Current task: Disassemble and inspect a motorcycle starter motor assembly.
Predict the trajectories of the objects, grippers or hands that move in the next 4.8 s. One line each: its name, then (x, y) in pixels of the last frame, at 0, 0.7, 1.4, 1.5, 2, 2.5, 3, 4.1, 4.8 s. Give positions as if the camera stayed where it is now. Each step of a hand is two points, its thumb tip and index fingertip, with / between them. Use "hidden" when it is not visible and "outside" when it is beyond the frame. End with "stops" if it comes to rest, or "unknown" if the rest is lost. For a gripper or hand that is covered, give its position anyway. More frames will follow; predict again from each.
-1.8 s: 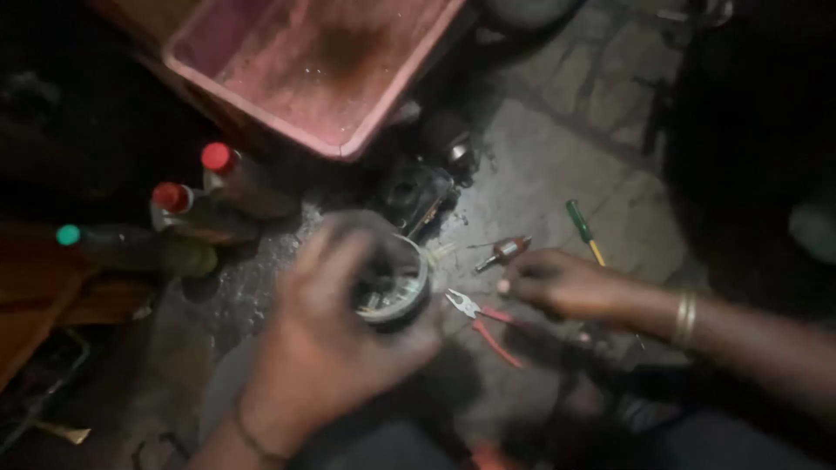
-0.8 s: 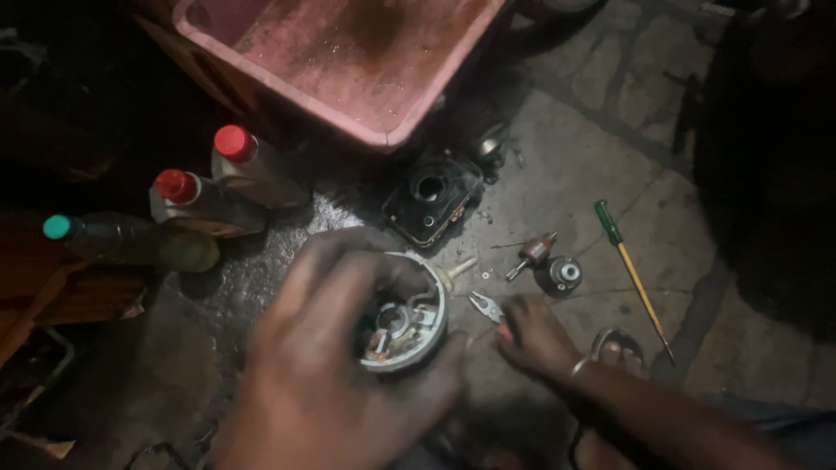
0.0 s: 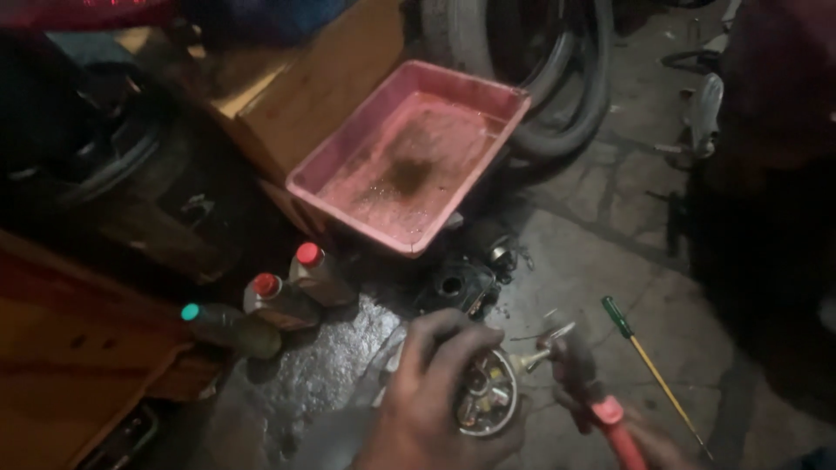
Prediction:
round metal starter motor end cap with brushes: (481, 392) (510, 391) (506, 436) (505, 436) (509, 419) (481, 437) (453, 409) (508, 418) (535, 412)
red-handled pliers: (601, 407) (585, 408) (621, 419) (622, 420) (593, 405) (596, 426) (595, 409) (564, 454) (564, 454)
left hand: (512, 421)/(493, 335) (551, 407)/(520, 327) outside/(551, 404) outside/(554, 409) (538, 461)/(532, 377) outside/(515, 425) (491, 447)/(478, 361) (536, 455)/(529, 388) (572, 456)/(558, 407)
right hand: (622, 394)/(594, 384) (580, 439)/(552, 397) (595, 442)/(584, 412) (604, 444)/(591, 408) (595, 422)/(590, 381) (609, 455)/(589, 419) outside/(596, 411) (562, 436)/(534, 369) (622, 448)/(591, 398)

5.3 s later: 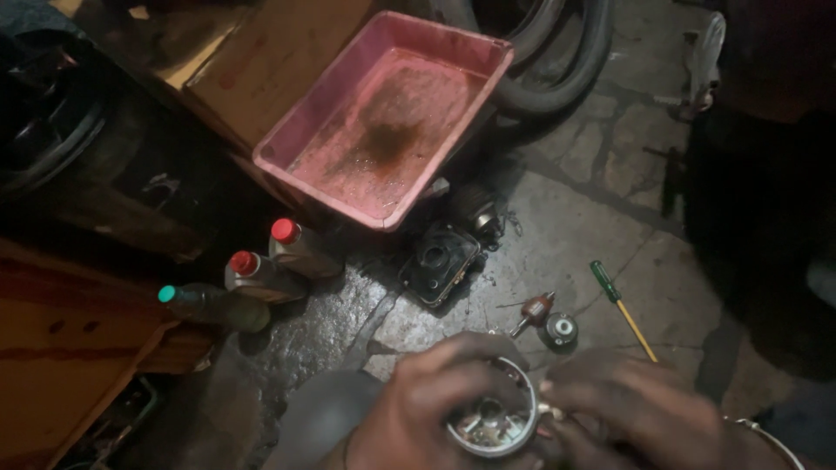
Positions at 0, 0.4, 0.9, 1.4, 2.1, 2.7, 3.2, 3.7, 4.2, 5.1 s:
round metal starter motor end cap with brushes: (494, 410) (483, 406) (486, 409) (503, 423) (511, 429) (502, 392) (496, 386) (490, 390) (489, 378) (346, 344)
left hand: (528, 459)/(517, 403) (519, 461)/(501, 405) (525, 454)/(508, 412) (529, 456)/(532, 417) (535, 454)/(540, 420) (534, 449)/(529, 390) (523, 441)/(516, 382) (519, 438)/(516, 390) (521, 428)/(518, 366) (373, 372)/(353, 322)
right hand: (556, 436)/(550, 391) (573, 453)/(542, 395) (567, 432)/(554, 394) (576, 439)/(563, 404) (570, 444)/(561, 422) (558, 420)/(537, 364) (552, 413)/(526, 355) (545, 410)/(537, 372) (546, 399)/(537, 343) (489, 330)/(490, 324)

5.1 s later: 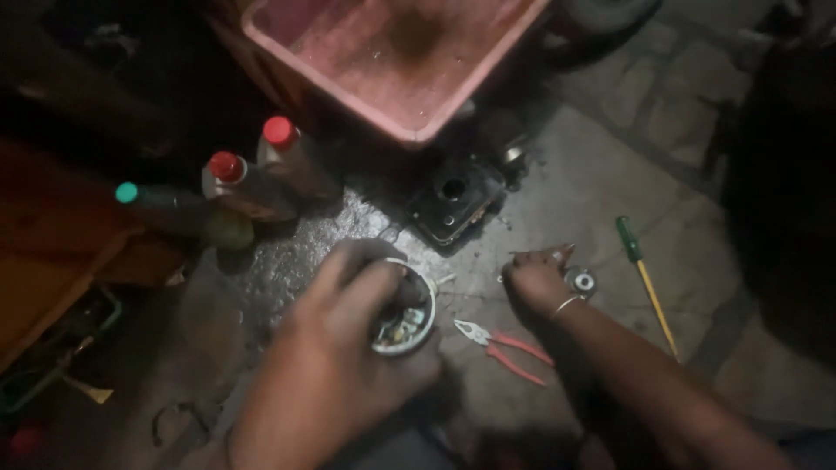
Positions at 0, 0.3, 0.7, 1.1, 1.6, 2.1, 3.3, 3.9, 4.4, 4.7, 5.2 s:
round metal starter motor end cap with brushes: (398, 309) (379, 322) (390, 335) (380, 329) (380, 322) (374, 355) (346, 304) (357, 271) (357, 269) (374, 291) (480, 322)
small flat metal washer: (499, 278) (499, 278) (499, 278) (504, 283) (507, 291) (515, 311) hidden hidden hidden hidden hidden
small metal nut: hidden hidden hidden hidden hidden hidden hidden hidden hidden (489, 227) (611, 296)
left hand: (434, 350)/(409, 281) (415, 359)/(398, 304) (419, 377)/(410, 310) (412, 357)/(403, 312) (413, 363)/(396, 312) (432, 420)/(389, 364) (409, 351)/(366, 299) (407, 306)/(371, 273) (403, 302)/(363, 258) (428, 338)/(387, 288) (546, 388)/(498, 320)
right hand: (513, 286)/(513, 278) (514, 287)/(514, 282) (520, 269)/(521, 260) (507, 279)/(507, 278) (490, 282)/(492, 276) (537, 357)/(522, 323) (492, 243)/(488, 236) (494, 283)/(491, 276) (496, 289)/(494, 287) (497, 243)/(496, 230) (635, 305)/(597, 284)

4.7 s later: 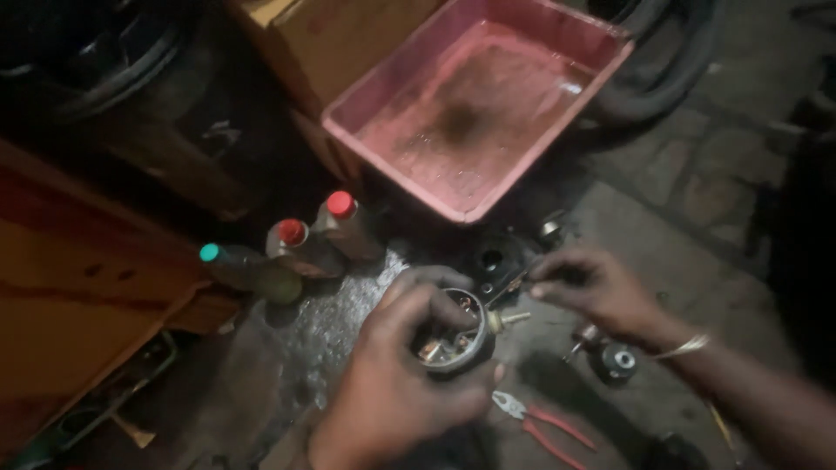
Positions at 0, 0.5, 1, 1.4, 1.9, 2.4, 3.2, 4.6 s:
round metal starter motor end cap with brushes: (451, 333) (544, 362) (553, 352) (566, 323) (561, 309) (566, 319) (566, 324) (566, 344)
small metal nut: (530, 286) (650, 349) (626, 336) (642, 302) (657, 269) (638, 301) (654, 309) (656, 333)
left hand: (495, 376)/(462, 331) (599, 421)/(559, 361) (604, 401)/(561, 350) (620, 362)/(574, 319) (618, 351)/(574, 310) (624, 363)/(579, 321) (620, 367)/(579, 325) (614, 395)/(570, 347)
right hand: (539, 301)/(537, 289) (671, 358)/(637, 339) (643, 349)/(611, 322) (673, 312)/(641, 270) (677, 278)/(657, 254) (656, 318)/(640, 288) (706, 307)/(679, 305) (686, 383)/(701, 322)

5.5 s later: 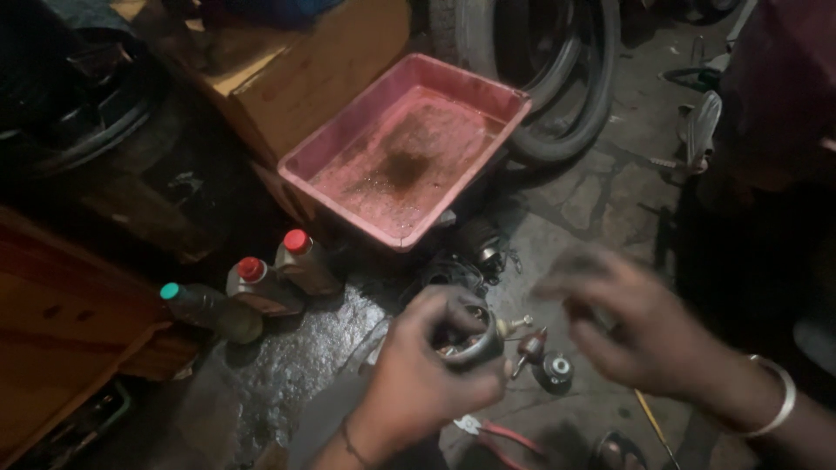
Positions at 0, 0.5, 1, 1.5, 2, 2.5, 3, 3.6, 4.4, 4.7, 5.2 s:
round metal starter motor end cap with brushes: (466, 336) (472, 334) (465, 321) (466, 331) (473, 338) (474, 341) (473, 343) (481, 344) (480, 340) (482, 342) (487, 343)
small metal nut: (528, 320) (522, 324) (523, 305) (521, 311) (529, 327) (522, 332) (522, 338) (533, 332) (529, 337) (529, 339) (538, 343)
left hand: (501, 370)/(469, 337) (498, 368)/(473, 327) (497, 356)/(470, 319) (494, 360)/(468, 324) (503, 370)/(476, 334) (502, 376)/(478, 338) (504, 381)/(479, 341) (511, 379)/(487, 339) (519, 380)/(482, 342) (519, 384)/(486, 343) (520, 392)/(494, 349)
right hand: (571, 342)/(533, 319) (538, 332)/(530, 308) (536, 345)/(529, 333) (538, 364)/(532, 340) (538, 331)/(531, 322) (527, 341)/(529, 319) (533, 331)/(537, 342) (538, 336)/(535, 330) (542, 329)/(538, 349) (535, 344)/(534, 335) (545, 355)/(537, 326)

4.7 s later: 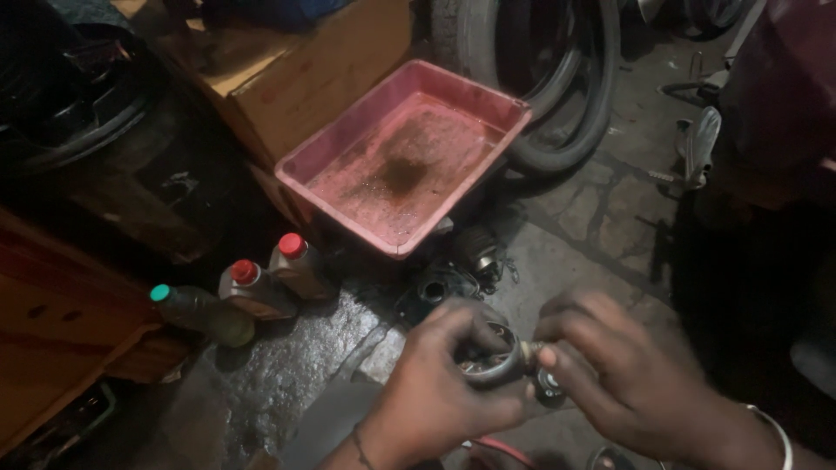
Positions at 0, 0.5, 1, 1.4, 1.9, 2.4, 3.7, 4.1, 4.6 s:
round metal starter motor end cap with brushes: (490, 354) (495, 354) (498, 366) (501, 376) (501, 383) (497, 371) (452, 323) (481, 353) (491, 371)
red-handled pliers: (496, 449) (496, 449) (496, 449) (496, 449) (496, 449) (496, 449) (509, 408) (584, 341) (581, 362)
left hand: (527, 398)/(493, 354) (529, 406)/(501, 360) (535, 411)/(506, 344) (538, 425)/(507, 336) (535, 431)/(516, 350) (537, 430)/(504, 329) (490, 347)/(471, 300) (517, 367)/(543, 316) (520, 397)/(556, 341)
right hand: (545, 357)/(543, 346) (555, 368)/(546, 338) (545, 355)/(543, 375) (560, 383)/(548, 350) (549, 364)/(565, 400) (549, 384)/(542, 373) (528, 427)/(523, 390) (608, 389)/(567, 317) (579, 392)/(557, 342)

